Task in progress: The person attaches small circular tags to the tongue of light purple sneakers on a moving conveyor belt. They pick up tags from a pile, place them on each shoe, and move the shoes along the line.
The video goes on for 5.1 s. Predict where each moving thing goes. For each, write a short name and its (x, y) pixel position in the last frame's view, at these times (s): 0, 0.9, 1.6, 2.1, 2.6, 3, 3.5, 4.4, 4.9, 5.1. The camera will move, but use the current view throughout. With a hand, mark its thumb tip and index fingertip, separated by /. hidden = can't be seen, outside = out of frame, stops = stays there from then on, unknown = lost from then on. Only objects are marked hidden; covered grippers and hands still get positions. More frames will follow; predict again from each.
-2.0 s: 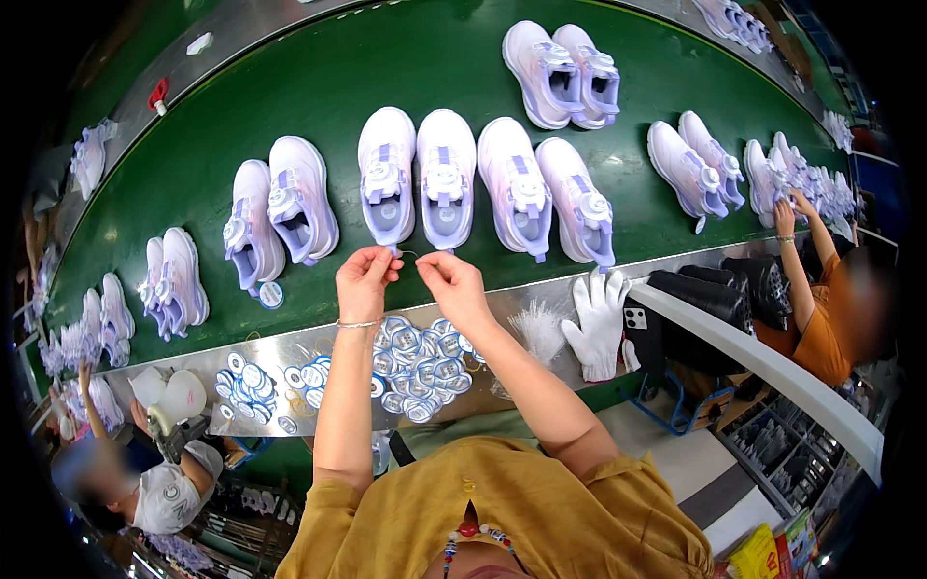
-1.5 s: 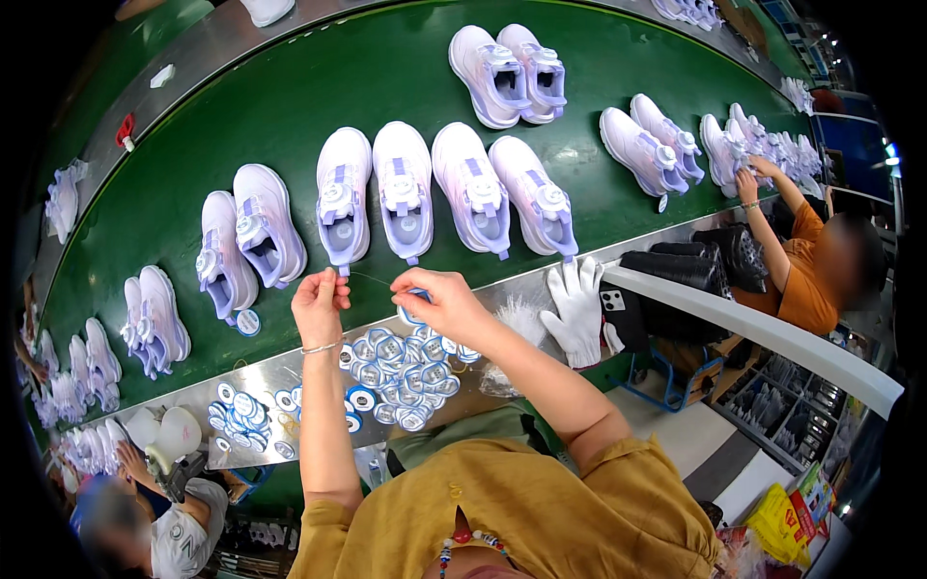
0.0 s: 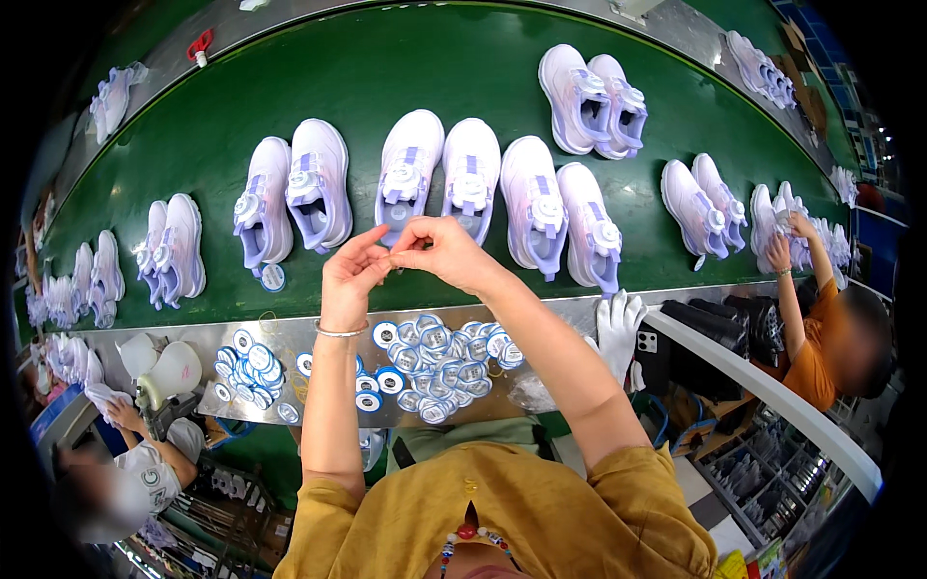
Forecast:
light purple sneaker: (407, 174) (300, 185) (283, 194) stops
light purple sneaker: (469, 177) (350, 172) (329, 182) stops
light purple sneaker: (533, 203) (504, 192) (417, 186) (417, 186) (417, 186) (410, 185) (406, 193) stops
light purple sneaker: (589, 226) (556, 194) (463, 189) stops
thin clear plastic fastener: hidden hidden hidden hidden hidden (457, 251) (432, 267) (422, 263) (421, 270) (420, 271)
left hand: (389, 262)/(385, 228) (371, 225)/(360, 225) (256, 389)/(249, 388) (260, 382)/(260, 379) (247, 378)/(226, 381) (428, 254)/(423, 247) (403, 266)/(403, 262) (402, 263)/(402, 259) (386, 260)/(385, 258) (376, 264)/(373, 262)
right hand: (396, 260)/(398, 256) (512, 259)/(517, 240) (278, 357)/(265, 350) (288, 383)/(280, 379) (393, 321)/(390, 318) (474, 260)/(474, 258) (458, 278)/(456, 274) (439, 269)/(438, 268) (443, 292)/(442, 281) (448, 293)/(446, 283)

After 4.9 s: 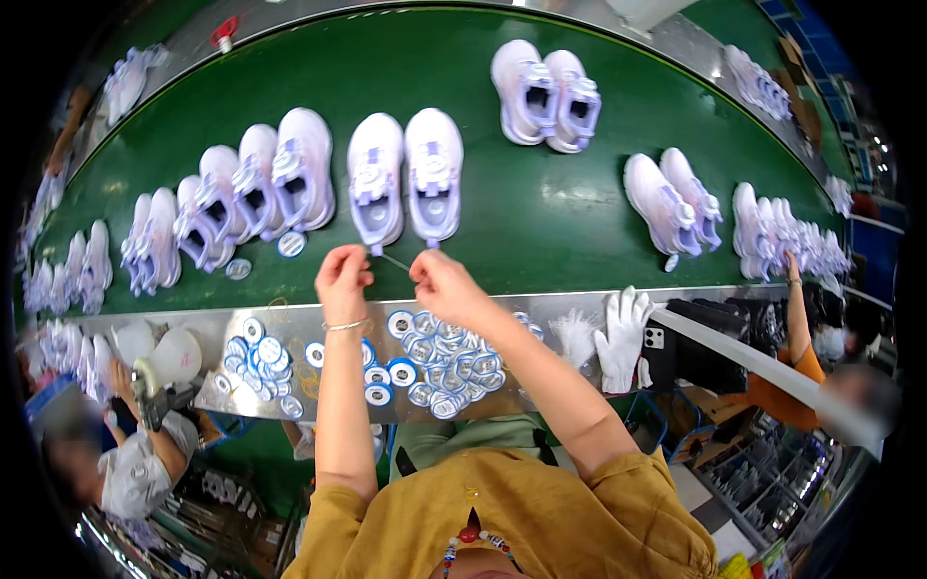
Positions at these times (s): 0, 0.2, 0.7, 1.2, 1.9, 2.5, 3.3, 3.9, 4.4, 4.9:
light purple sneaker: (375, 179) (374, 180) (355, 183) stops
light purple sneaker: (523, 91) (523, 91) (523, 91) (523, 91) (523, 91) (565, 92) (582, 150) (567, 204) stops
light purple sneaker: (571, 101) (571, 101) (571, 101) (571, 101) (571, 101) (625, 98) (632, 147) (619, 213) stops
light purple sneaker: (659, 204) (659, 204) (659, 204) (659, 204) (659, 204) (659, 204) (480, 173) (441, 195) stops
light purple sneaker: (692, 195) (692, 195) (692, 195) (692, 195) (692, 195) (692, 195) (536, 184) (491, 202) stops
thin clear plastic fastener: (394, 261) (391, 260) (359, 251) (341, 239) (348, 250) hidden hidden hidden hidden hidden
left hand: (358, 250)/(358, 248) (347, 253)/(345, 252) (348, 256)/(350, 257) (343, 251)/(341, 235) (351, 260)/(343, 233) (548, 242)/(560, 220) (452, 216)/(433, 174) (392, 399)/(390, 391) (373, 373)/(361, 359) (430, 434)/(423, 424)
right hand: (416, 284)/(415, 272) (419, 283)/(416, 271) (368, 256)/(369, 254) (345, 242)/(352, 240) (357, 258)/(365, 255) (586, 125)/(601, 119) (596, 205)/(608, 202) (462, 326)/(455, 316) (393, 345)/(393, 331) (469, 340)/(463, 327)

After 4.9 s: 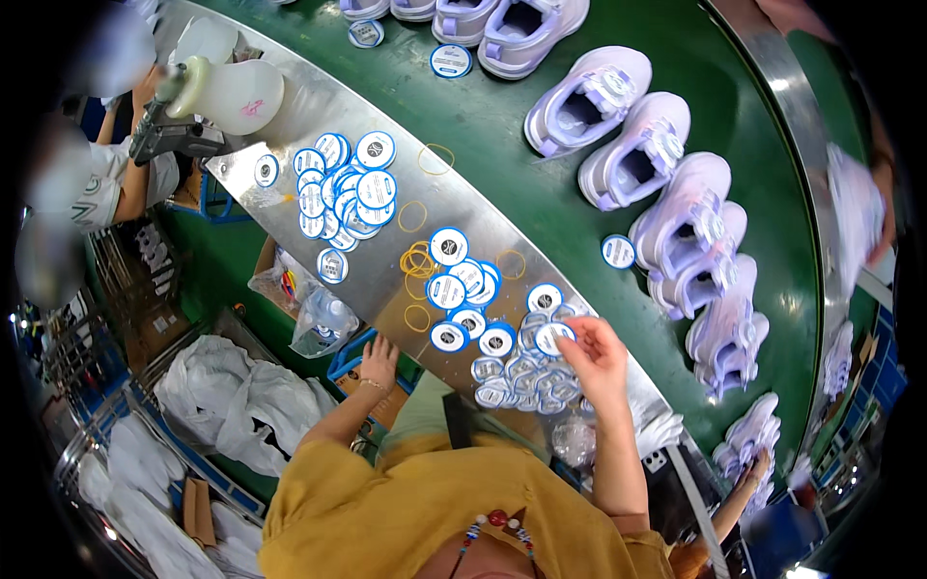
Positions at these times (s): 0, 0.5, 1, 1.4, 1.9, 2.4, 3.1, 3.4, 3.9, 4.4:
light purple sneaker: (721, 311) (721, 311) (721, 311) (721, 311) (721, 311) (721, 311) (710, 299) (711, 298) (706, 285) (706, 296)
round blue and white tag: (553, 339) (526, 325) (539, 309) hidden hidden hidden hidden hidden (647, 359) (652, 372)
left hand: (390, 362)/(390, 347) (432, 358)/(424, 356) (299, 307)/(310, 303) (315, 261)/(324, 263) (535, 419)/(532, 412) (697, 350)/(709, 335) (667, 331)/(667, 320) (668, 330)/(667, 319) (656, 320)/(659, 316) (671, 307)/(668, 303)
right hand: (560, 342)/(566, 325) (536, 325)/(538, 311) (526, 319)/(533, 299) (548, 366)/(550, 360) (543, 449)/(552, 433) (687, 398)/(685, 391) (675, 366)/(677, 359) (678, 359)/(676, 351) (666, 357)/(669, 348) (667, 372)/(668, 363)

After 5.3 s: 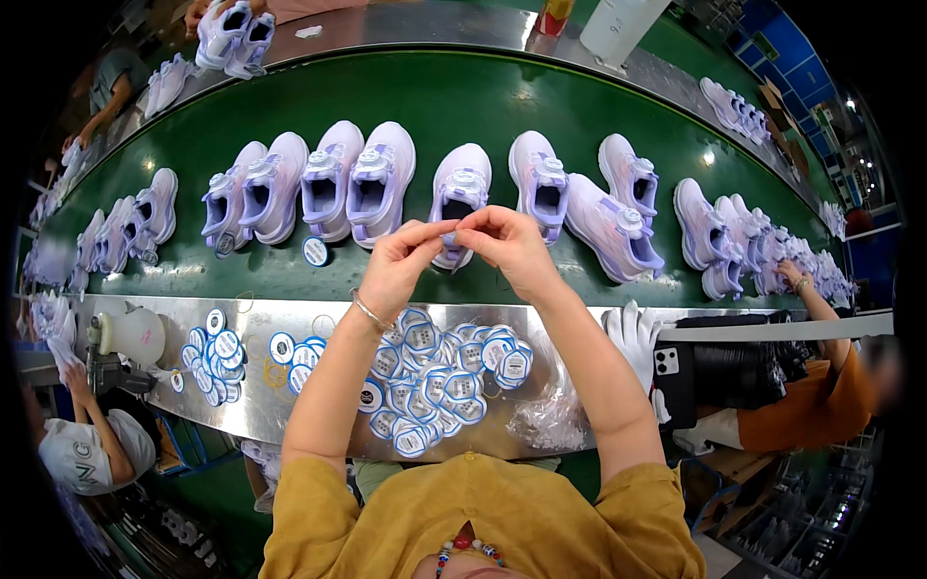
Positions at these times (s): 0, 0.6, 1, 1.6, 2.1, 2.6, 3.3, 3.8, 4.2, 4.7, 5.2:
light purple sneaker: (461, 195) (449, 191) (435, 203) (424, 206) stops
light purple sneaker: (613, 229) (613, 229) (613, 229) (613, 229) (613, 229) (613, 229) (545, 209) (544, 213) (541, 213) stops
light purple sneaker: (629, 175) (629, 175) (629, 175) (629, 175) (629, 175) (629, 175) (602, 227) (592, 231) stops
round blue and white tag: (452, 258) hidden hidden (406, 272) stops
thin clear plastic fastener: hidden hidden hidden hidden hidden hidden hidden (605, 268) (580, 278) (561, 274) (567, 276)
left hand: (441, 244)/(452, 221) (448, 248)/(451, 213) (430, 253)/(425, 227) (199, 357)/(200, 353) (191, 357)/(198, 356) (182, 347)/(171, 347) (562, 265)/(561, 252) (551, 275)/(542, 261) (542, 268)/(540, 264) (537, 267)/(535, 265) (532, 268)/(528, 263)
right hand: (462, 235)/(460, 229) (456, 244)/(459, 241) (458, 253)/(466, 252) (241, 349)/(239, 344) (225, 375)/(224, 363) (478, 256)/(470, 244) (628, 250)/(622, 249) (620, 281)/(615, 276) (604, 293)/(598, 292) (580, 284)/(575, 283) (591, 288)/(585, 287)

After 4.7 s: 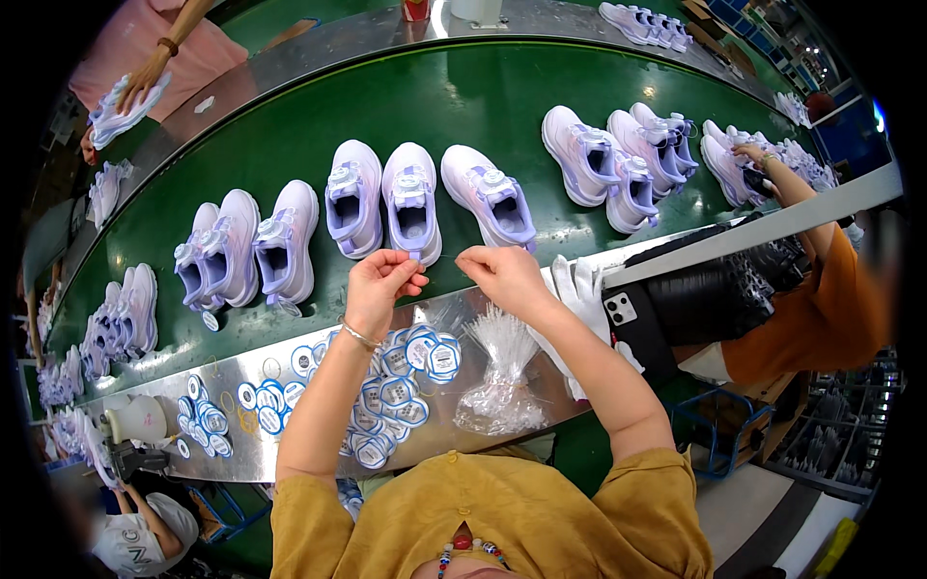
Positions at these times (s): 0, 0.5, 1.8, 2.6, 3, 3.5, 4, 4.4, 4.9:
light purple sneaker: (287, 242) (287, 242) (287, 242) (287, 242) (287, 242) (287, 242) (287, 242) (200, 296) (210, 299)
light purple sneaker: (353, 198) (353, 198) (353, 198) (353, 198) (353, 198) (353, 198) (308, 216) (222, 248) (220, 245)
light purple sneaker: (411, 203) (406, 204) (384, 212) (374, 206) (356, 209) (364, 194) (360, 207) (258, 232) (258, 232)
light purple sneaker: (488, 200) (488, 200) (488, 200) (488, 200) (488, 200) (488, 200) (432, 215) (299, 221) (299, 221)
round blue and white tag: hidden hidden (435, 289) (397, 254) (406, 262) (353, 271) (309, 279) (280, 284) (280, 284)
thin clear plastic fastener: (442, 259) (450, 258) (396, 270) (368, 228) (370, 231) hidden hidden hidden hidden
left hand: (412, 261)/(413, 259) (408, 264)/(406, 259) (379, 259)/(378, 260) (361, 248)/(365, 223) (377, 244)/(377, 213) (385, 245)/(389, 232) (376, 273)/(364, 261) (259, 286)/(241, 259) (523, 390)/(521, 350)
right hand: (465, 262)/(464, 262) (478, 263)/(476, 263) (420, 277)/(410, 272) (370, 232)/(371, 232) (375, 238)/(380, 238) (678, 27)/(675, 22) (426, 272)/(432, 256) (402, 239)/(395, 215) (514, 300)/(515, 297)

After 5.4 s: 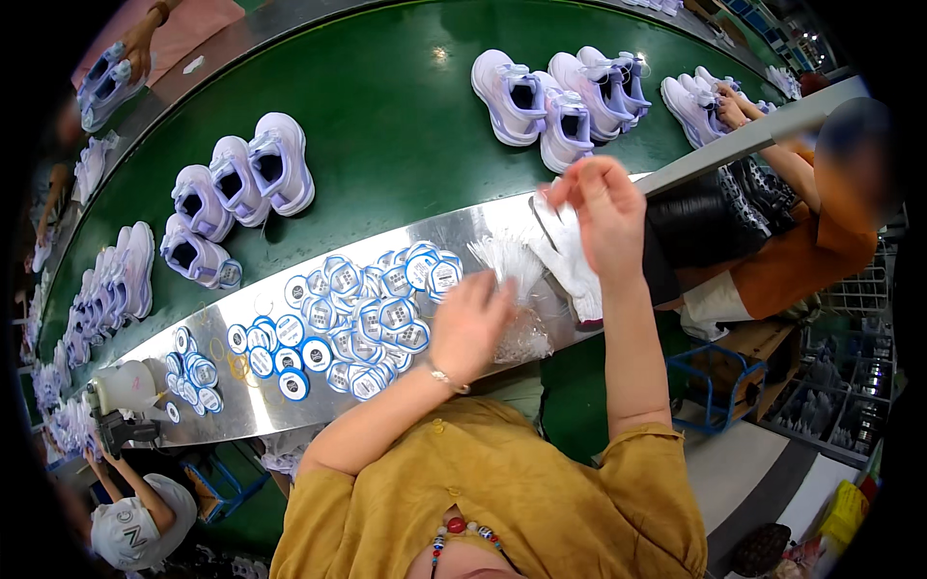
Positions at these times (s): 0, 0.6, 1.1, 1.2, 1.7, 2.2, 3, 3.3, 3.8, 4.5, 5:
round blue and white tag: (237, 337) (237, 337) (237, 337) (237, 337) (237, 337) (237, 337) (237, 337) (248, 336) (240, 312) (346, 250) hidden
thin clear plastic fastener: (547, 195) (480, 275) (451, 272) (450, 269) (437, 265) (428, 289) (290, 347) (288, 342) (284, 308) (361, 242) (400, 220)
left hand: (504, 317)/(502, 280) (437, 285)/(429, 275) (422, 295)/(427, 280) (417, 292)/(417, 275) (421, 276)/(425, 273) (416, 295)/(423, 298) (242, 334)/(231, 325) (254, 330)/(243, 319) (244, 311)/(244, 311) (335, 248)/(341, 238) (392, 221)/(389, 219)
right hand: (589, 168)/(571, 172) (497, 273)/(486, 273) (454, 272)/(455, 279) (449, 274)/(451, 279) (448, 279)/(434, 250) (435, 302)/(432, 291) (290, 350)/(297, 349) (291, 345)/(299, 346) (292, 314)/(299, 314) (369, 248)/(375, 245) (412, 228)/(406, 223)

